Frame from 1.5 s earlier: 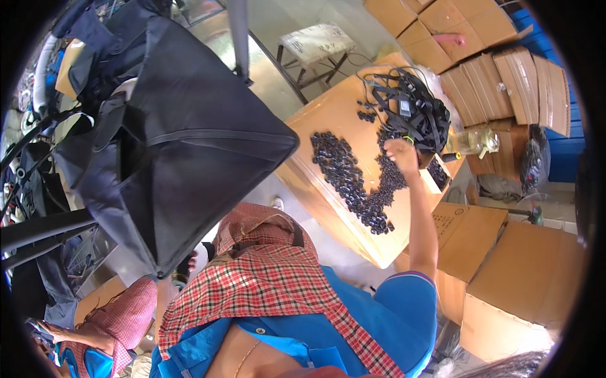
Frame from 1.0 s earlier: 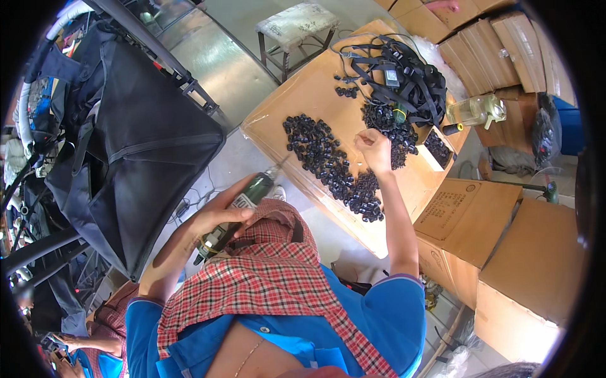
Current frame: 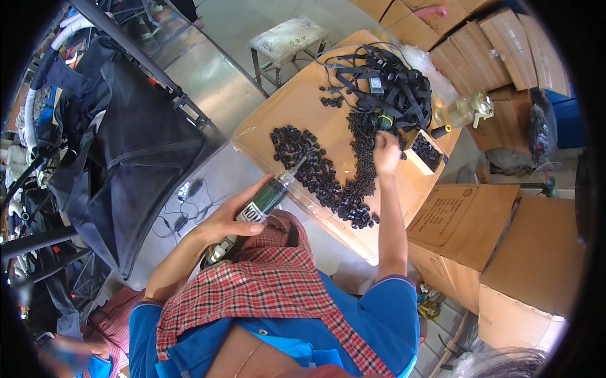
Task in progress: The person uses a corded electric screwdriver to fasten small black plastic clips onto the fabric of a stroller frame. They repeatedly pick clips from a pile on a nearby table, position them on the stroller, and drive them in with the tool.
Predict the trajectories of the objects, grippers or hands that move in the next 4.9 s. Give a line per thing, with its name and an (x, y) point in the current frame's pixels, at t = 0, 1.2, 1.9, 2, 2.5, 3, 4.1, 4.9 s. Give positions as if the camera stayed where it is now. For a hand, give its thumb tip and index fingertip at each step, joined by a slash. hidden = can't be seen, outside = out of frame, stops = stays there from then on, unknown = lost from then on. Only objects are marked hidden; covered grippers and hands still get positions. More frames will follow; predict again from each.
green electric screwdriver: (251, 215) (206, 231) (87, 292) (81, 292) (74, 284) (69, 279) (43, 269) (39, 259)
black stroller frame with fabric basket: (104, 142) (104, 142) (104, 142) (101, 134) (150, 81) (45, 161) (30, 189) (36, 177)
small black plastic clip: (381, 138) (290, 106) (48, 220) (47, 227) (42, 229) (34, 228) hidden hidden
small black screw: (307, 157) (267, 123) (50, 222) (49, 229) (43, 231) (35, 230) hidden hidden
left hand: (262, 229)/(270, 181) (210, 269)/(223, 170) (104, 333)/(74, 250) (100, 330)/(69, 256) (83, 313)/(65, 249) (74, 304)/(59, 244) (50, 292)/(29, 233) (50, 279)/(20, 229)
right hand: (380, 137)/(380, 132) (288, 111)/(291, 104) (70, 190)/(71, 168) (103, 175)/(98, 156) (140, 101)/(150, 72) unknown

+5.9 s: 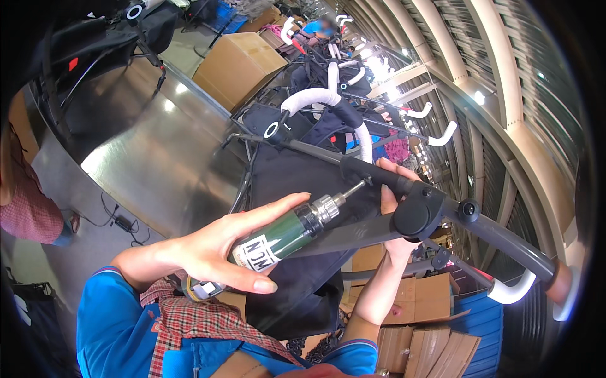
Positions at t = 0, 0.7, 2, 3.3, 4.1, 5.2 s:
green electric screwdriver: (269, 246) (295, 264) (299, 254) (289, 241) (163, 302) (198, 241)
black stroller frame with fabric basket: (312, 194) (313, 188) (322, 201) (319, 192) (275, 192) (120, 95)
small black plastic clip: (367, 180) (385, 190) (389, 187) (386, 180) hidden hidden
small black screw: (365, 182) (382, 192) (387, 189) hidden hidden hidden
left hand: (272, 293)/(300, 195) (299, 300)/(325, 213) (302, 286)/(330, 208) (281, 264)/(329, 213) (167, 286)/(173, 294) (204, 241)/(199, 237)
right hand: (380, 186)/(397, 164) (382, 193)/(397, 165) (388, 188)/(406, 166) (382, 181)/(400, 158) (293, 221)/(283, 217) (312, 159)/(311, 164)

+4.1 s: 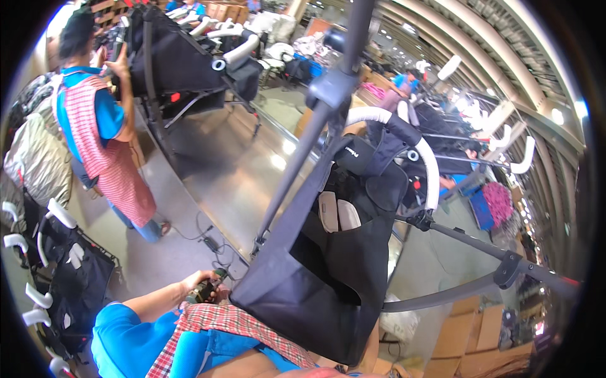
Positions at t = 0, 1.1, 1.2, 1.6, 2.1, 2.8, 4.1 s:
green electric screwdriver: (205, 287) (264, 256) (263, 257) (277, 253) (279, 240) (282, 216) (306, 208)
black stroller frame with fabric basket: (341, 217) (215, 123) stops
black stroller frame with white handles: (445, 161) (445, 161) (445, 161) (423, 171) (402, 191) (363, 236) (369, 235)
left hand: (216, 276)/(218, 285) (269, 257)/(268, 256) (268, 258)/(267, 257) (282, 255)/(282, 255) (308, 196)/(304, 186) (314, 203)/(306, 217) (331, 203)/(319, 211)
right hand: (368, 262)/(359, 258) (400, 206)/(401, 214) (437, 203)/(442, 216) (440, 214)/(426, 216) (322, 207)/(330, 205) (396, 279)/(385, 278) (401, 269)/(392, 273)

